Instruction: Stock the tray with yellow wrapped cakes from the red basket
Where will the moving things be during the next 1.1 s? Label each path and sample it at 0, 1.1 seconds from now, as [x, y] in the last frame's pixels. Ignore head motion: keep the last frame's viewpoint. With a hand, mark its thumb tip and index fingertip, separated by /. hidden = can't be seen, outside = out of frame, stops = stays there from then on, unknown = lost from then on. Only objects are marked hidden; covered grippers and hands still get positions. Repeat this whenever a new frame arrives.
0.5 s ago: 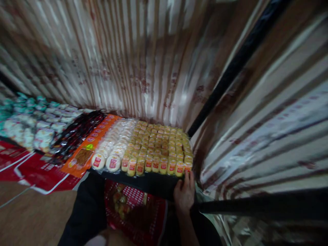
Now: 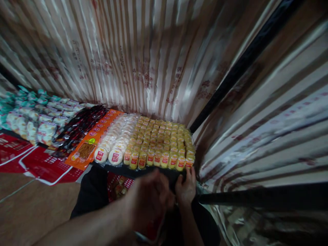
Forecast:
left hand: [155, 173]/[160, 164] [191, 179]/[200, 170]
right hand: [183, 177]/[187, 167] [206, 174]/[197, 164]

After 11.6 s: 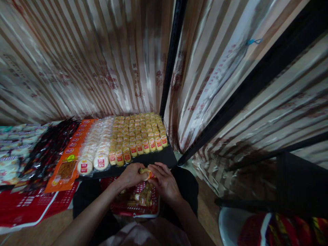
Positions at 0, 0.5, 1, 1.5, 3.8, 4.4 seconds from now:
yellow wrapped cake: [147, 174] [154, 162] [144, 156] [136, 153] stops
left hand: [148, 173]/[147, 175] [155, 161]/[154, 154] [139, 162]/[138, 151] [131, 169]/[134, 159] [141, 194]/[144, 191] [134, 199]/[134, 185]
right hand: [149, 180]/[148, 167] [156, 169]/[158, 158] [144, 160]/[147, 152] [136, 158]/[139, 149] [143, 191]/[140, 188] [137, 192]/[146, 173]

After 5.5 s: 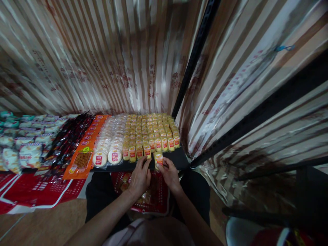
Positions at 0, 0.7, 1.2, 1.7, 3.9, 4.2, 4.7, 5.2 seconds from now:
yellow wrapped cake: [158, 159] [155, 149] stops
yellow wrapped cake: hidden hidden hidden hidden [151, 185] [158, 177] [167, 153] [160, 151]
left hand: [147, 170]/[152, 159] [143, 167]/[150, 157] [143, 166]/[149, 156] [143, 167]/[149, 158] [146, 185]/[151, 179] [152, 183]/[158, 179] [158, 168]/[161, 157] [153, 165]/[157, 155]
right hand: [158, 164]/[159, 159] [156, 151]/[158, 148] [155, 152]/[156, 152] [154, 152]/[156, 151] [155, 187]/[152, 181] [160, 186]/[158, 182] [170, 156]/[170, 151] [164, 153]/[164, 149]

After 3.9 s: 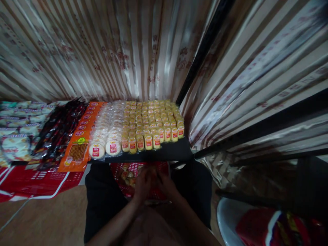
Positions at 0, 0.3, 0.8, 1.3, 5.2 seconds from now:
yellow wrapped cake: [153, 175] [161, 169] [170, 144] [163, 142] [163, 140]
left hand: [148, 176]/[152, 170] [155, 175]/[161, 171] [161, 160]/[164, 148] [155, 157]/[160, 147] [153, 180]/[156, 173]
right hand: [157, 177]/[153, 171] [163, 178]/[160, 173] [174, 148]/[174, 142] [168, 144]/[167, 140] [157, 176]/[155, 167]

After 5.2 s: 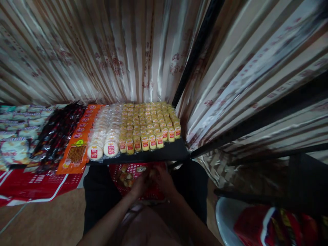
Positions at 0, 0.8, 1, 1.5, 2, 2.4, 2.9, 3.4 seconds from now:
yellow wrapped cake: [153, 174] [171, 154] [172, 149] [171, 141] [168, 139] stops
left hand: [151, 180]/[153, 173] [168, 158]/[169, 157] [170, 154]/[171, 152] [162, 153]/[162, 144] [160, 154]/[162, 145] stops
right hand: [154, 176]/[152, 167] [171, 160]/[173, 155] [171, 155]/[174, 149] [169, 145]/[173, 139] [166, 143]/[168, 142] [169, 144]/[167, 143] stops

